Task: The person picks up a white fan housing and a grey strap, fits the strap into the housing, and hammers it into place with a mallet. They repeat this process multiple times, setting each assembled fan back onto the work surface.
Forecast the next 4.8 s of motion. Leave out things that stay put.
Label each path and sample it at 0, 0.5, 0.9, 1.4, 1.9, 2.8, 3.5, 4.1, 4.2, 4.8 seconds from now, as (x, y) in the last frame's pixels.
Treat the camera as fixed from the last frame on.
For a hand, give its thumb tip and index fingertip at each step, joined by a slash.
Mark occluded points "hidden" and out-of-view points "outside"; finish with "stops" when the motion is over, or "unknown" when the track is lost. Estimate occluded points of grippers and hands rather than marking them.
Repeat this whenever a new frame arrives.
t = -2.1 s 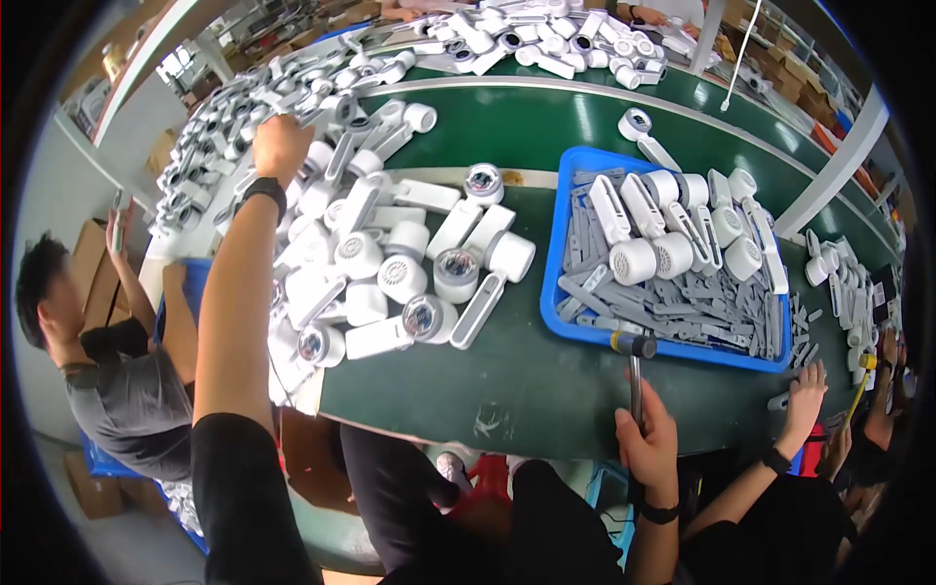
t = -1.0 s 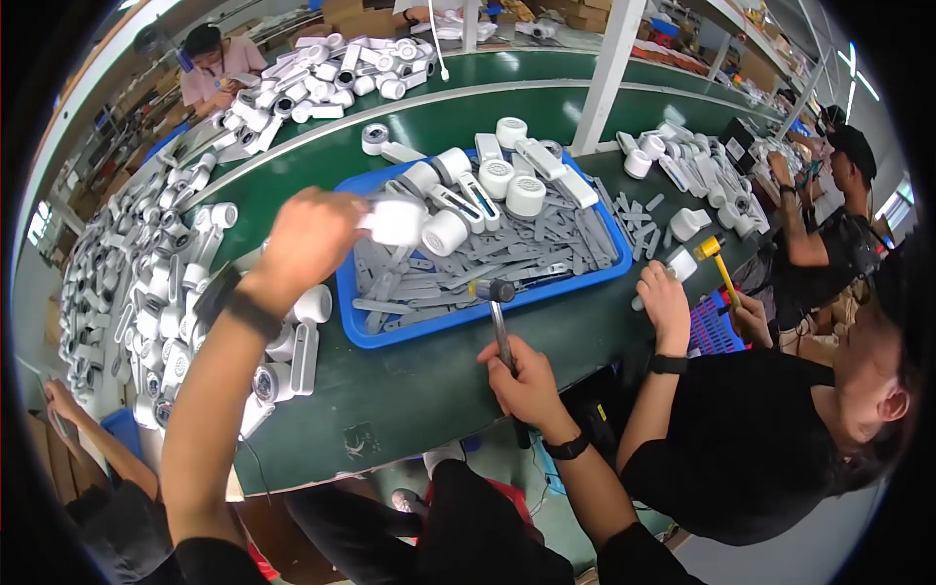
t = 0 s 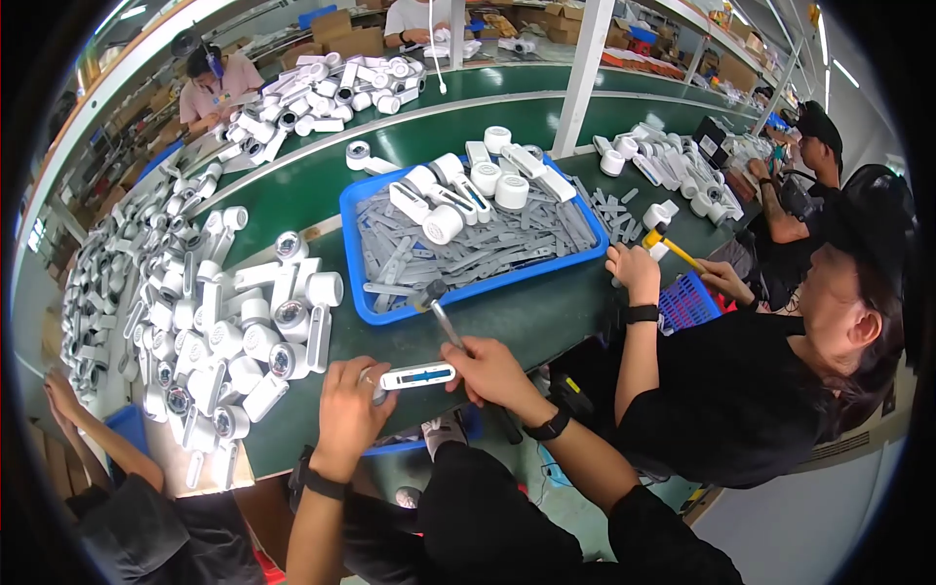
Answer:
mallet with black and yellow head: (464, 351) (538, 308) (533, 311) (545, 311) (554, 315) (488, 345) (461, 346) (457, 346) (472, 341) (469, 356)
white fan housing: (390, 380) (403, 374) (403, 374) (403, 374) (403, 374) (403, 374) (389, 377) (400, 372) (404, 374) (418, 371)
grey plastic strap: hidden hidden hidden hidden (508, 245) (418, 341) (414, 369) (421, 368) (425, 368) (430, 369)
grey plastic strap: hidden hidden hidden (433, 198) hidden hidden (319, 381) (328, 373) (331, 375) (343, 360)
left hand: (389, 395)/(383, 364) (449, 289)/(440, 264) (469, 248)/(470, 234) (429, 201)/(427, 203) (507, 248)/(501, 244) (418, 349)/(418, 353) (401, 391)/(384, 363) (403, 387)/(393, 368) (402, 385)/(393, 367) (409, 383)/(410, 367)
right hand: (447, 348)/(446, 365) (528, 301)/(518, 322) (522, 305)/(513, 324) (536, 302)/(523, 321) (546, 306)/(531, 324) (468, 344)/(452, 331) (441, 361)/(438, 357) (440, 358)/(439, 354) (451, 355)/(450, 356) (442, 357)/(437, 361)

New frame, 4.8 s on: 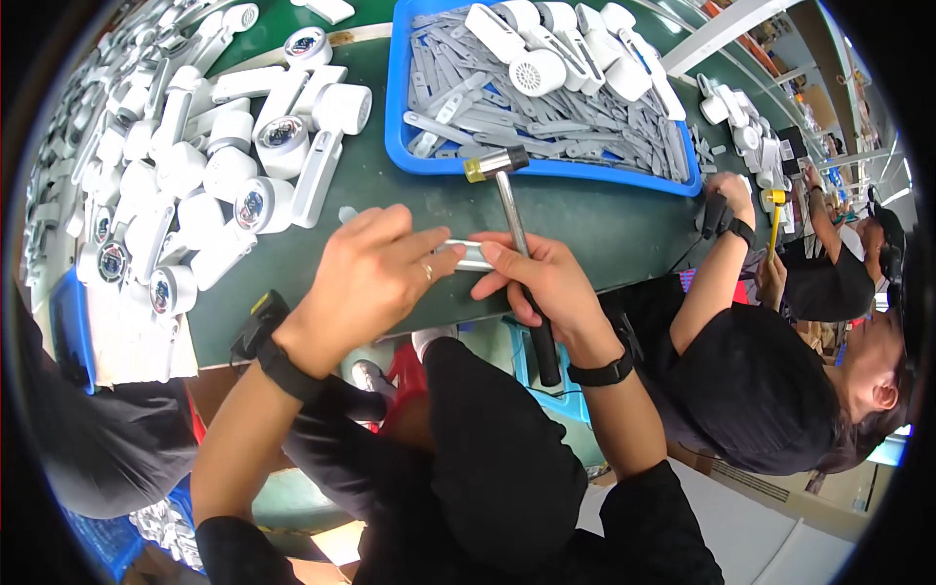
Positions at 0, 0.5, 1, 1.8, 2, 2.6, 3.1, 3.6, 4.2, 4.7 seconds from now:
mallet with black and yellow head: (521, 252) (571, 325) (544, 323) (553, 274) (505, 247) (519, 257) (524, 282) (538, 246) (512, 237) (508, 243)
white fan housing: (450, 253) (443, 251) (452, 255) (423, 246) (415, 248) (398, 254) (342, 265) (397, 258) (395, 257) (403, 253)
grey plastic strap: (468, 254) (469, 251) (473, 255) (457, 245) (450, 242) hidden hidden hidden hidden hidden
grey plastic strap: (348, 215) (346, 212) (347, 213) (332, 199) (318, 207) (362, 246) (411, 289) (450, 240) (434, 250) (435, 253)
left hand: (437, 269)/(447, 247) (439, 263)/(450, 252) (432, 265)/(457, 231) (417, 258)/(426, 145) (415, 273)/(425, 159) (382, 269)/(381, 231) (327, 201)/(450, 176) (392, 282)/(378, 217) (400, 267)/(395, 240) (394, 265)/(392, 236)
right hand: (489, 242)/(472, 243) (568, 336)/(560, 276) (538, 329)/(532, 272) (508, 286)/(523, 238) (477, 262)/(494, 230) (498, 253)/(503, 265) (475, 295)/(459, 259) (495, 243)/(490, 230) (473, 245)/(469, 242) (473, 239)/(463, 244)

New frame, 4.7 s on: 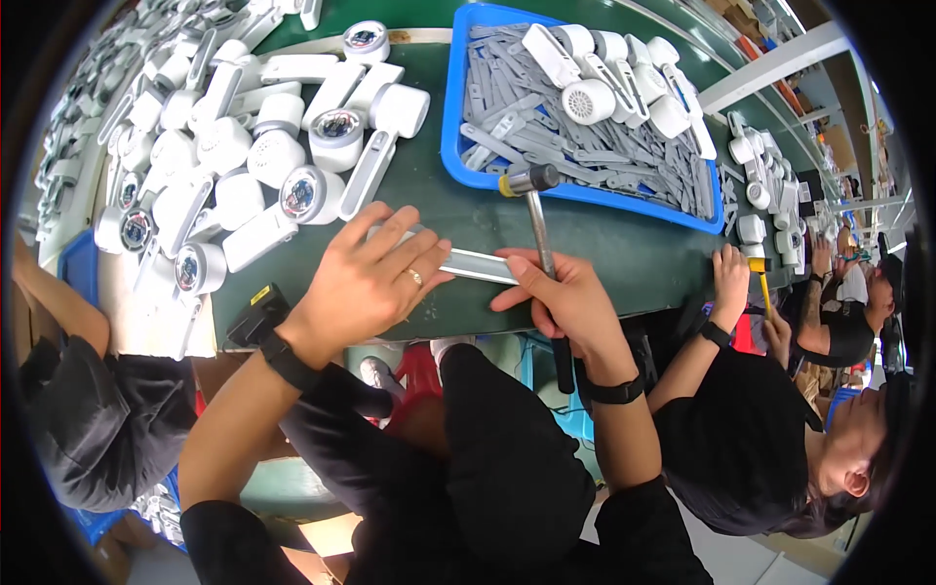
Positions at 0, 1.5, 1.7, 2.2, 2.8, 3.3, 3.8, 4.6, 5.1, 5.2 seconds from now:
mallet with black and yellow head: (546, 263) (570, 339) (560, 337) (582, 321) (508, 296) (494, 301) (472, 323) (564, 255) (542, 259) (540, 266)
white fan housing: (450, 262) (474, 266) (464, 262) (431, 257) (418, 242) (415, 245) (410, 261) (261, 55) (147, 54) (149, 42)
grey plastic strap: (477, 265) (495, 265) (490, 263) (409, 307) (397, 262) (396, 263) (386, 284) (227, 95) hidden hidden
left hand: (437, 272)/(440, 244) (463, 271)/(479, 257) (460, 267)/(488, 219) (411, 288)/(427, 291) (385, 305)/(390, 274) (385, 304)/(387, 267) (393, 302)/(320, 229) (224, 129)/(143, 66) (153, 64)/(129, 66) (155, 56)/(131, 57)
right hand: (515, 256)/(500, 258) (558, 343)/(544, 301) (552, 339)/(537, 295) (588, 324)/(567, 282) (504, 307)/(481, 254) (496, 309)/(471, 265) (477, 330)/(455, 282) (563, 253)/(544, 220) (543, 273)/(531, 238) (535, 275)/(527, 243)

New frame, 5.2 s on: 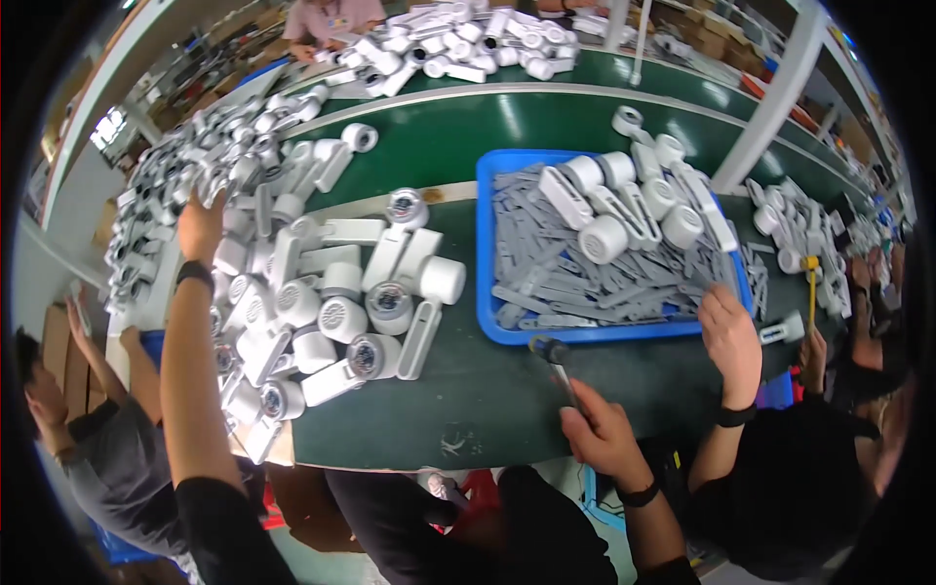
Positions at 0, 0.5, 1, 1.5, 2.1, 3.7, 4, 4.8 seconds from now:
mallet with black and yellow head: (573, 399) (587, 392) (594, 386) (515, 437) (618, 369) (668, 378) (661, 377) (658, 410)
white fan housing: (585, 216) (582, 215) (540, 212) (466, 390) (533, 382) stops
grey plastic strap: hidden hidden hidden hidden hidden hidden (636, 242) (589, 378)
left hand: (221, 194)/(198, 188) (538, 226)/(575, 201) (552, 233)/(526, 214) (467, 373)/(448, 382) (529, 272)/(521, 264) (654, 284)/(642, 273) (636, 257)/(630, 250) (517, 404)/(497, 378)
right hand: (569, 408)/(561, 380) (567, 398)/(574, 402) (580, 387)/(582, 393) (504, 462)/(516, 414) (595, 385)/(602, 364) (654, 365)/(657, 366) (652, 361)/(653, 361) (623, 400)/(612, 403)

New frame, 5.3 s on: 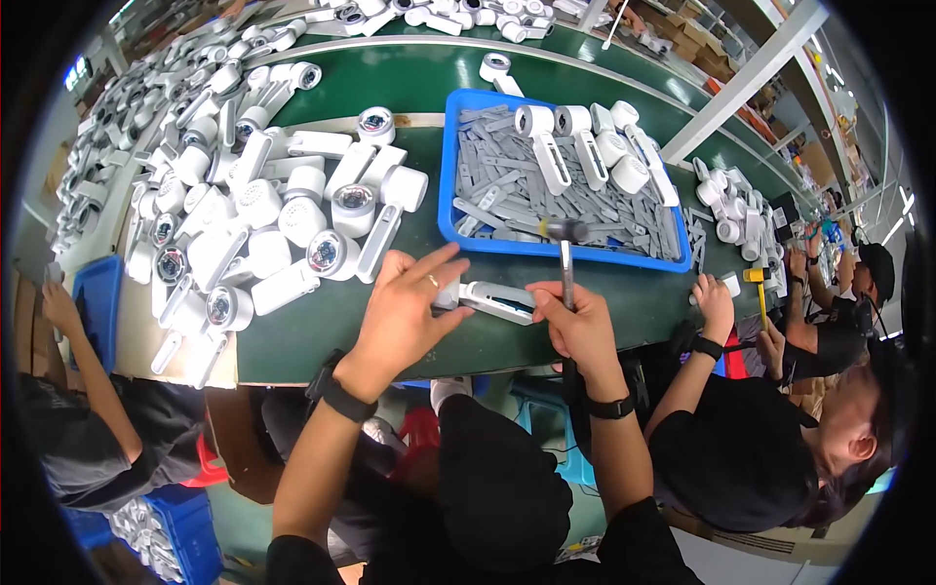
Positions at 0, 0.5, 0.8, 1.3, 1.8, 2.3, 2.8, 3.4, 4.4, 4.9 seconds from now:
mallet with black and yellow head: (569, 297) (556, 347) (557, 341) (563, 343) (580, 306) (558, 311) (555, 310) (550, 315) (566, 367) (566, 370)
white fan housing: (468, 295) (483, 301) (483, 301) (483, 301) (483, 301) (478, 288) (483, 280) (494, 284) (528, 301) (523, 309)
grey plastic strap: (503, 294) (501, 318) (499, 322) (497, 328) (517, 291) (498, 303) (505, 303) (499, 307) (516, 311) (514, 314)
grey plastic strap: hidden (489, 339) (494, 328) (440, 322) (411, 268) (451, 269) (465, 285) (454, 306) (487, 304) (482, 306)
left hand: (460, 306)/(465, 268) (457, 287)/(515, 263) (481, 304)/(507, 273) (510, 349)/(507, 353) (436, 282)/(453, 254) (472, 309)/(478, 274) (471, 309)/(479, 281) (461, 317)/(463, 293) (492, 312)/(465, 317) (487, 315)/(479, 314)
right hand: (544, 293)/(534, 289) (521, 338)/(513, 317) (521, 346)/(520, 335) (524, 349)/(523, 313) (553, 301)/(543, 293) (529, 310)/(521, 304) (530, 308)/(524, 304) (524, 299)/(515, 312) (581, 368)/(567, 334) (558, 360)/(551, 330)

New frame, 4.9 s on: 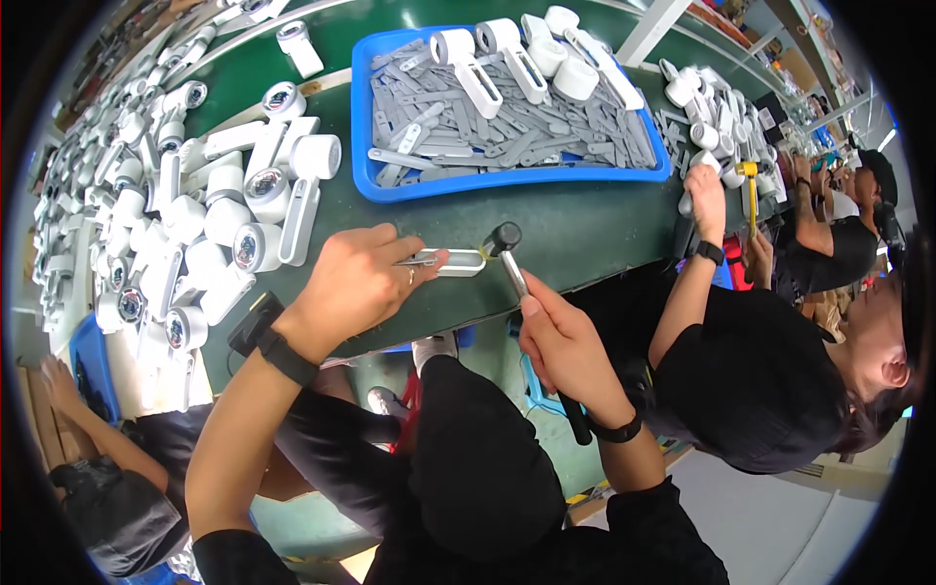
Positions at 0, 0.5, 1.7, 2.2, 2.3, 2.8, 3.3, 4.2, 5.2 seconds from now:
mallet with black and yellow head: (532, 313) (495, 264) (447, 295) (434, 307) (451, 303) (467, 292) (478, 300) (426, 326) (455, 293)
white fan housing: (424, 262) (428, 261) (343, 270) (346, 264) (345, 264) (376, 281) (364, 287) (354, 281) (394, 282)
grey plastic strap: (456, 260) (458, 260) (357, 275) (358, 269) (357, 269) hidden hidden hidden hidden
grey plastic strap: (418, 259) (432, 242) (323, 298) (323, 291) (321, 290) (347, 289) (323, 291) (325, 285) (360, 307)
left hand: (426, 268)/(416, 269) (428, 272)/(442, 253) (341, 306)/(341, 283) (339, 304)/(338, 278) (339, 302)/(337, 275) (393, 300)/(382, 273) (353, 311)/(348, 282) (353, 305)/(347, 281) (402, 310)/(402, 289)
right hand: (519, 304)/(509, 270) (459, 277)/(473, 254) (441, 290)/(424, 247) (437, 307)/(419, 258) (442, 303)/(425, 256) (430, 314)/(457, 302) (474, 284)/(447, 263) (420, 324)/(394, 275) (416, 312)/(425, 283)

